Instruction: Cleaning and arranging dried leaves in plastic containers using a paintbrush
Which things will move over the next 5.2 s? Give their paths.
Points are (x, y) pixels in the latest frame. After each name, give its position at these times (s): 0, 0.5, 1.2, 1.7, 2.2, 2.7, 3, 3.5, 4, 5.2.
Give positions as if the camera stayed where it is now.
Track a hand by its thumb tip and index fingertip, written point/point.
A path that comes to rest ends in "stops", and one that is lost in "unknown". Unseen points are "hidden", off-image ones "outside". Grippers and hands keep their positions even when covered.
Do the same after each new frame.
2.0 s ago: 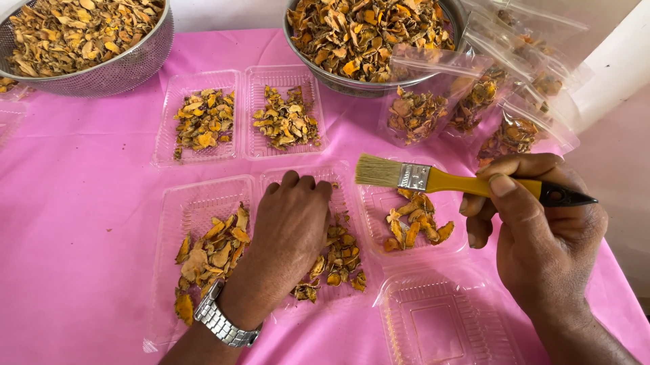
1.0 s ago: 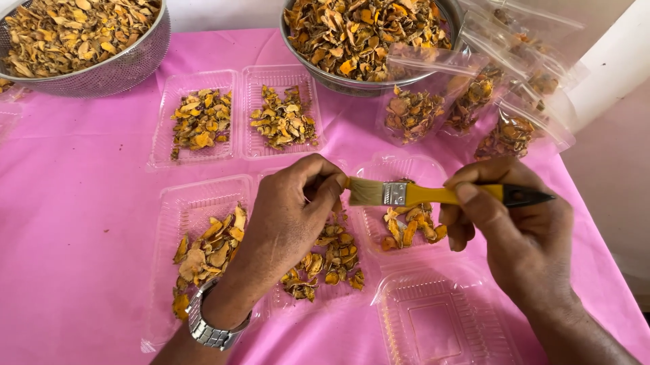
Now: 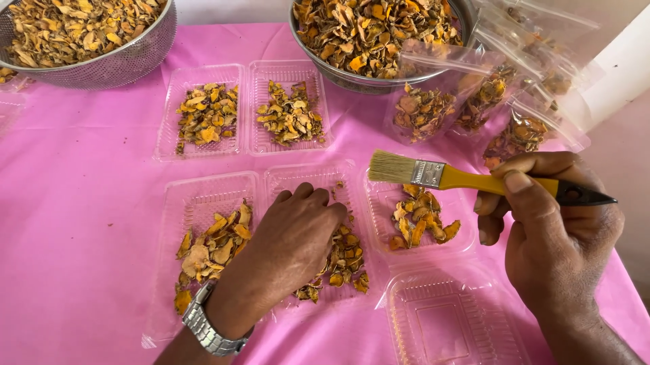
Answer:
yellow-handled paintbrush: (479, 181) (466, 190) (484, 180) (494, 176) (479, 184) (458, 196) (475, 185) (495, 173) (483, 176) (493, 177)
left hand: (318, 233)/(333, 223) (328, 215)/(335, 212) (342, 204)/(345, 207) (316, 210)/(337, 194) (328, 190)/(327, 186) (344, 174)/(344, 182) (351, 180)/(348, 186) (320, 204)/(327, 199) (317, 223)/(317, 220) (373, 208)/(373, 174)
right hand: (516, 178)/(503, 176) (495, 186)/(485, 190) (523, 178)/(507, 176) (541, 172)/(526, 176) (520, 177)/(504, 179) (484, 193)/(473, 194) (502, 183)/(490, 182) (534, 172)/(520, 174) (520, 173)/(505, 172) (531, 177)/(519, 177)

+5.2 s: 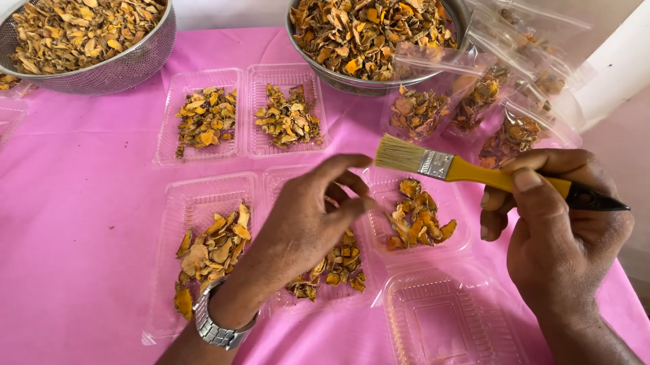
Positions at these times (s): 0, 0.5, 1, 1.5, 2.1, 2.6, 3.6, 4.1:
yellow-handled paintbrush: (487, 175) (479, 182) (453, 196) (435, 213) (487, 180) (493, 178) (481, 184) (479, 184)
small dried orange slice: hidden hidden hidden (339, 193) (368, 197) hidden hidden hidden
left hand: (371, 207)/(371, 174) (317, 232)/(319, 216) (328, 200)/(347, 191) (337, 186)/(341, 186) (364, 197)/(361, 194) (313, 221)/(337, 189) (324, 237)/(342, 244) (322, 229)/(339, 232)
right hand: (524, 174)/(513, 175) (514, 178)/(501, 178) (480, 189)/(472, 190) (456, 208)/(442, 205) (519, 174)/(508, 176) (529, 173)/(517, 178) (511, 176)/(499, 176) (509, 177)/(494, 175)

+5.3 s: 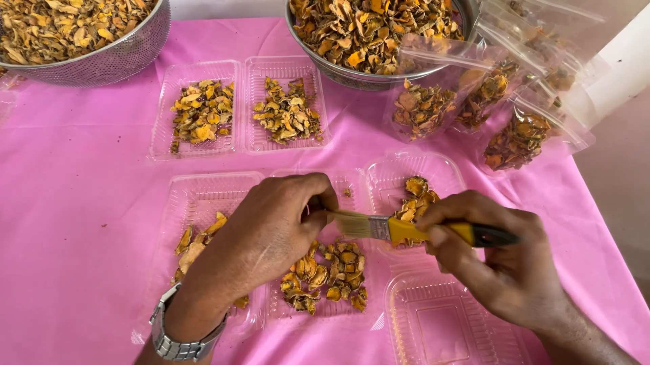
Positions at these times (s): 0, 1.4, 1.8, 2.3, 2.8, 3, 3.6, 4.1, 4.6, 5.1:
yellow-handled paintbrush: (418, 231) (501, 177) (489, 183) (453, 205) (431, 226) (461, 199) (494, 179) (494, 180) (489, 183) (484, 185)
small dried orange slice: hidden hidden hidden hidden (345, 213) (346, 211) (386, 222) hidden hidden hidden
left hand: (326, 222)/(336, 218) (332, 250)/(339, 239) (312, 246)/(332, 242) (326, 223)/(321, 231) (334, 221)/(331, 219) (331, 218)/(328, 219) (378, 218)/(379, 222) (360, 231)/(358, 232) (332, 249)/(343, 257) (349, 273)/(355, 253)
right hand: (438, 234)/(424, 224) (541, 176)/(529, 175) (523, 179)/(514, 181) (473, 199)/(462, 194) (448, 219)/(433, 213) (486, 193)/(472, 192) (532, 175)/(515, 174) (531, 175)/(517, 174) (522, 178)/(507, 176) (516, 178)/(502, 176)

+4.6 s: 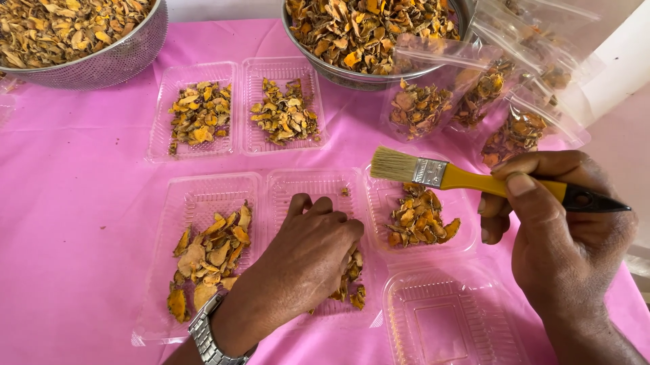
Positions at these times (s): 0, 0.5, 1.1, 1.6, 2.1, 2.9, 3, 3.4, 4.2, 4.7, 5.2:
yellow-handled paintbrush: (485, 182) (480, 185) (478, 189) (470, 193) (464, 205) (439, 212) (422, 233) (466, 193) (492, 178) (479, 184) (435, 217)
curled dried orange slice: hidden hidden hidden (345, 230) (338, 205) (338, 201) (342, 199) (345, 201) (389, 199) stops
left hand: (331, 249)/(341, 257) (348, 273)/(353, 254) (334, 242)/(345, 249) (334, 226)/(350, 235) (327, 200)/(338, 203) (326, 201)/(338, 204) (321, 201)/(340, 199) (327, 200)/(347, 198) (352, 261)/(347, 243) (337, 250)/(341, 256) (322, 208)/(330, 212)
right hand: (518, 177)/(504, 175) (512, 177)/(498, 175) (508, 180)/(496, 180) (499, 183)/(486, 186) (490, 203)/(476, 198) (456, 213)/(444, 207) (433, 227)/(418, 224) (492, 186)/(480, 186) (530, 173)/(522, 176) (511, 176)/(500, 177) (451, 209)/(439, 208)

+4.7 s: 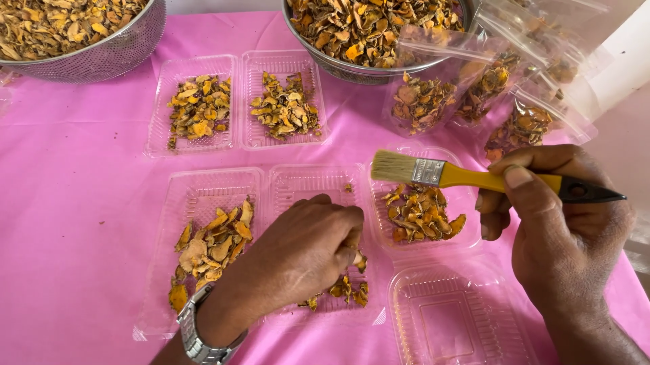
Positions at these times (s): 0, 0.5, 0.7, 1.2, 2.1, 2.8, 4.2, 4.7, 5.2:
yellow-handled paintbrush: (483, 179) (439, 213) (436, 222) (466, 203) (503, 178) (467, 203) (493, 182) (491, 184) (486, 186)
long dried orange slice: hidden (342, 202) (345, 202) (356, 202) (387, 230) stops
left hand: (338, 246)/(343, 252) (324, 203)/(331, 208) (328, 202)/(334, 208) (348, 195)/(343, 197) (329, 267)/(341, 238) (330, 220)/(335, 221) (332, 257)/(336, 271) (350, 308)/(343, 272) (339, 253)/(334, 254)
right hand: (517, 171)/(505, 173) (455, 205)/(442, 204) (454, 212)/(439, 206) (493, 190)/(478, 194) (552, 175)/(540, 177) (498, 191)/(482, 192) (530, 172)/(511, 174) (530, 174)/(509, 175) (521, 176)/(505, 178)

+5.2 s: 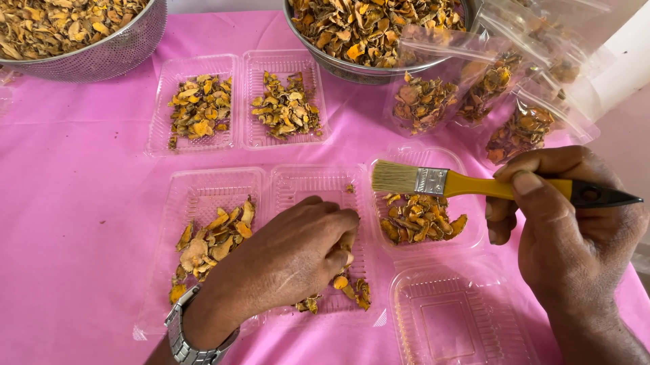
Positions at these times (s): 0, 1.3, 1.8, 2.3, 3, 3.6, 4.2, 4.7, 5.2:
yellow-handled paintbrush: (490, 187) (510, 173) (508, 175) (503, 176) (467, 199) (504, 169) (516, 168) (505, 172) (479, 194)
small dried orange slice: hidden hidden hidden hidden (347, 197) (361, 205) hidden hidden hidden
left hand: (341, 253)/(336, 254) (372, 211)/(374, 208) (345, 279)/(346, 250) (334, 276)/(342, 254) (354, 198)/(348, 197) (363, 206)/(360, 205) (348, 248)/(342, 238) (322, 248)/(345, 243) (333, 218)/(332, 220)
right hand: (525, 176)/(509, 178) (557, 167)/(546, 176) (556, 168)/(540, 173) (548, 167)/(545, 177) (496, 188)/(477, 192) (541, 167)/(530, 171) (564, 164)/(549, 163) (552, 162)/(536, 166) (511, 181)/(495, 184)

